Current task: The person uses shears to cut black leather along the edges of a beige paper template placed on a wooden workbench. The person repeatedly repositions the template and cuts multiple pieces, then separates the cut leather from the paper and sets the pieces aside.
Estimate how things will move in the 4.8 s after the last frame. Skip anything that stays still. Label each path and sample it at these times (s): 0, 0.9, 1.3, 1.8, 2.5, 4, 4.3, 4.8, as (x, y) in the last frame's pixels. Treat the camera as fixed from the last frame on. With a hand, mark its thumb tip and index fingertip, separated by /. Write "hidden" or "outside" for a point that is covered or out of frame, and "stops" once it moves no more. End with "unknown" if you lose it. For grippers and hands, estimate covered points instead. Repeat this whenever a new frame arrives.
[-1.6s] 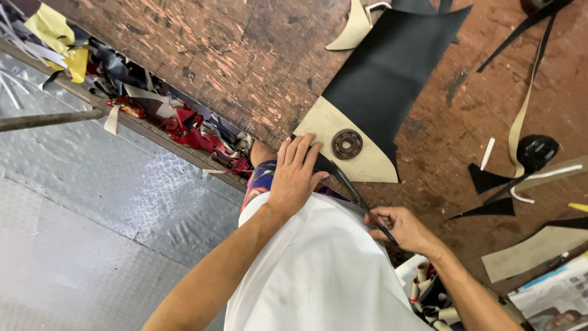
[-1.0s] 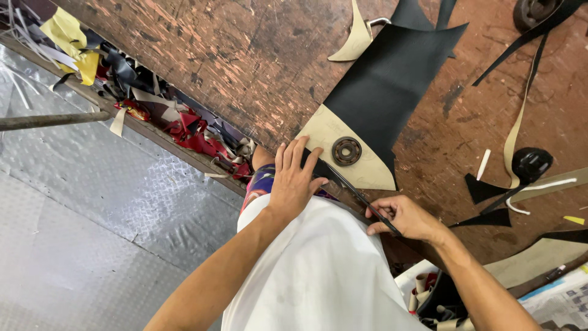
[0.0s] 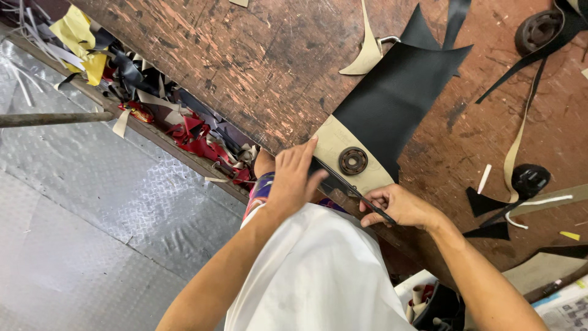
shears with red and black handles: (354, 191) (346, 179) (374, 218) (404, 248) (401, 247) (411, 226) (411, 224) (414, 213)
narrow black leather trimming: (325, 178) (315, 168) hidden hidden hidden hidden hidden hidden
left hand: (325, 176)/(314, 138) (308, 166)/(310, 135) (306, 177)/(312, 141) (360, 199)/(380, 172) (362, 209)/(385, 194) (357, 195)/(365, 159) (356, 197)/(365, 156) (359, 196)/(358, 165)
right hand: (361, 225)/(364, 214) (349, 209)/(353, 199) (378, 260)/(382, 248) (397, 290)/(399, 277) (390, 279)/(396, 271) (407, 261)/(413, 248) (411, 259)/(417, 246) (414, 247)/(419, 233)

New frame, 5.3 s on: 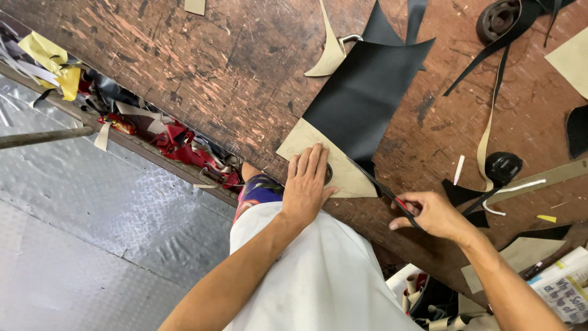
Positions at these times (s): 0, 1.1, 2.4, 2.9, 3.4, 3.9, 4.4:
shears with red and black handles: (387, 191) (380, 183) (357, 152) (361, 152) (373, 137) outside outside
long straight beige strip template: (195, 6) (195, 6) (195, 6) (195, 6) (195, 6) outside outside
left hand: (336, 189)/(323, 147) (342, 194)/(321, 137) (342, 185)/(307, 128) (343, 186)/(313, 128) (275, 116)/(246, 76) outside outside
right hand: (388, 225)/(393, 209) (380, 214)/(383, 199) (356, 183)/(362, 167) (353, 181)/(363, 164) (356, 170)/(361, 159) (311, 13)/(323, 3) outside

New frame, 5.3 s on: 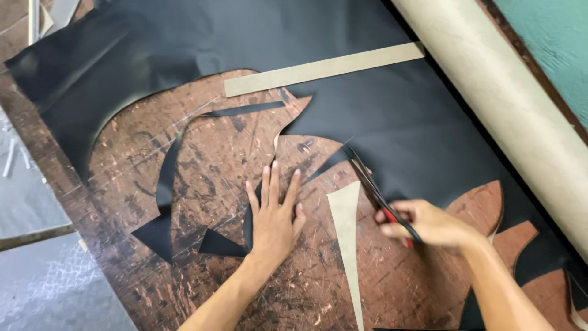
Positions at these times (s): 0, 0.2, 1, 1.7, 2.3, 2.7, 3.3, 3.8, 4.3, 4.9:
shears with red and black handles: (379, 200) (368, 186) (333, 155) outside outside outside outside outside outside outside
long tapered beige-backed leather scrap: (347, 234) (347, 234) (347, 234) (347, 234) (257, 227) outside hidden hidden hidden hidden
thin black leather scrap with triangular end: (248, 230) (248, 230) (248, 230) (145, 218) hidden hidden hidden hidden hidden hidden
bunch of black and beige leather scraps: (466, 306) (466, 306) (466, 306) (466, 306) (466, 306) (466, 306) (468, 312) outside outside outside
left hand: (299, 205)/(293, 170) (299, 206)/(279, 174) (303, 201)/(276, 172) (247, 217)/(218, 193) (271, 258)/(252, 231) outside outside outside outside outside
right hand: (382, 234)/(380, 226) (370, 219)/(374, 216) (335, 181)/(348, 177) outside outside outside outside outside outside outside

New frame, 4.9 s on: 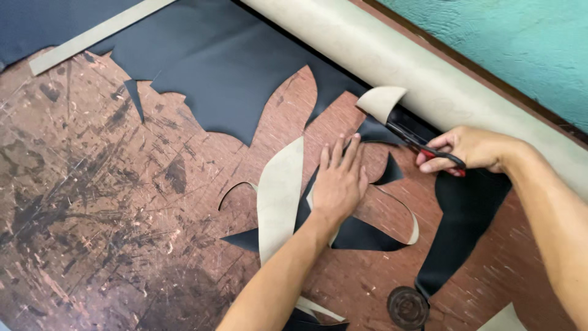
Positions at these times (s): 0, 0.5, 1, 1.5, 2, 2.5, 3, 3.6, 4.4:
shears with red and black handles: (413, 143) (397, 135) (350, 121) (370, 267) outside outside outside stops
metal padlock: outside outside outside outside outside outside outside outside (185, 329)
small pointed black leather scrap: (304, 256) (304, 256) (304, 256) (304, 256) (304, 256) outside outside (252, 309) (175, 300)
bunch of black and beige leather scraps: (308, 207) (303, 201) (294, 206) (197, 292) outside outside hidden hidden hidden
left hand: (366, 168)/(361, 137) (348, 168)/(351, 129) (318, 170)/(316, 143) (173, 236)/(174, 231) outside outside outside/(256, 320) (221, 310)/(237, 293) outside
right hand: (419, 167)/(421, 162) (400, 164)/(405, 158) (358, 159)/(374, 138) (371, 303)/(382, 285) outside outside outside outside outside

